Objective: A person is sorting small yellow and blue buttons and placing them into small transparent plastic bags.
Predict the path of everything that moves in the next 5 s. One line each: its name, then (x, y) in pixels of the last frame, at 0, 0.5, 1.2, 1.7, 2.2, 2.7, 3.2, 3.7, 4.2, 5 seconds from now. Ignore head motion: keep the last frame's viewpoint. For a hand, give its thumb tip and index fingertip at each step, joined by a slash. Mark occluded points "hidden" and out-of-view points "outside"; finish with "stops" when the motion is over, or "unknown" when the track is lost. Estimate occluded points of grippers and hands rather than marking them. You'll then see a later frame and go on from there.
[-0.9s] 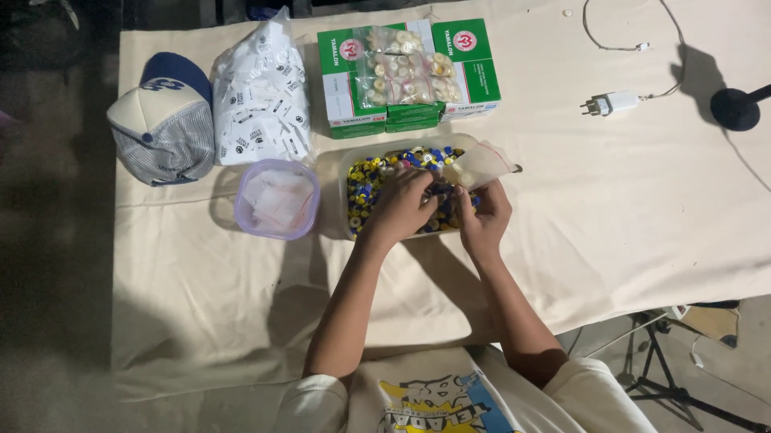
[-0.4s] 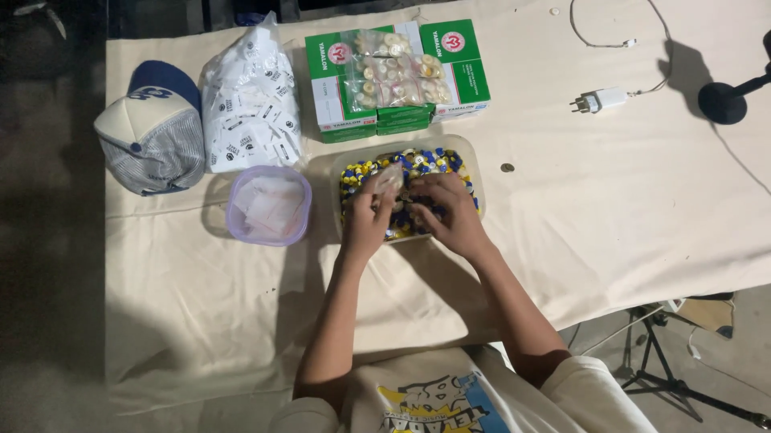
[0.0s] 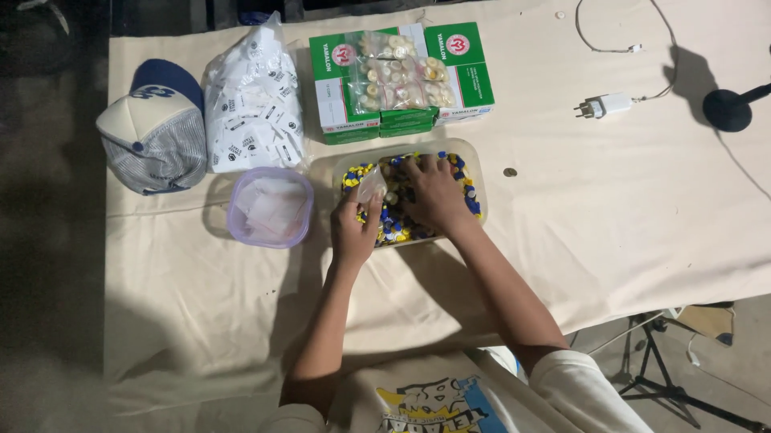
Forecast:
small transparent plastic bag: (371, 186) (378, 186) (375, 189) (376, 189) (381, 190) (382, 189) (382, 190) (383, 197) (385, 196) (389, 201)
left hand: (376, 195)/(373, 189) (382, 195)/(378, 188) (379, 193)/(371, 184) (379, 195)/(374, 186) (383, 195)/(379, 189) (385, 194)/(378, 189) (385, 196)/(378, 190) (379, 202)/(380, 179) (391, 202)/(380, 198) (395, 201)/(383, 209)
right hand: (407, 208)/(410, 165) (410, 180)/(406, 168) (440, 185)/(430, 165) (431, 188)/(414, 170) (414, 191)/(414, 188) (421, 177)/(414, 168) (423, 179)/(429, 177) (419, 203)/(413, 193) (421, 205)/(422, 199) (403, 181)/(401, 176)

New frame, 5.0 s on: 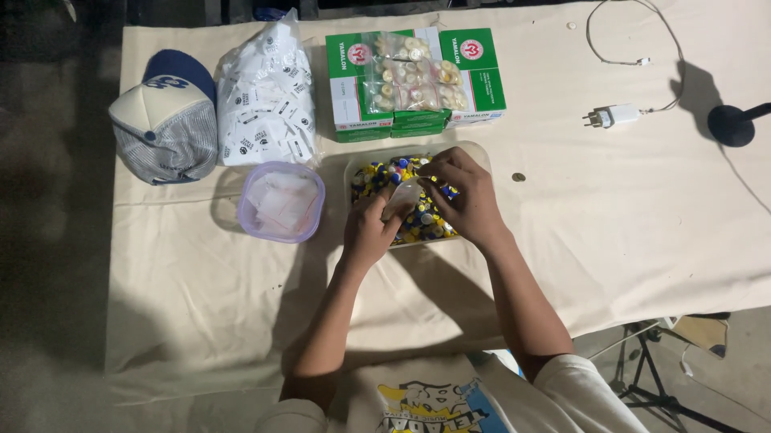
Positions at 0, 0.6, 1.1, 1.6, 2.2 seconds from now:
small transparent plastic bag: (402, 198) (405, 199) (405, 196) (408, 203) (415, 213)
left hand: (409, 198)/(396, 207) (406, 200)/(395, 207) (405, 210)/(395, 207) (421, 216)/(399, 218) (416, 222)/(420, 201)
right hand: (420, 179)/(419, 174) (418, 179)/(401, 173) (411, 229)/(418, 216) (422, 212)/(425, 206) (425, 221)/(425, 203)

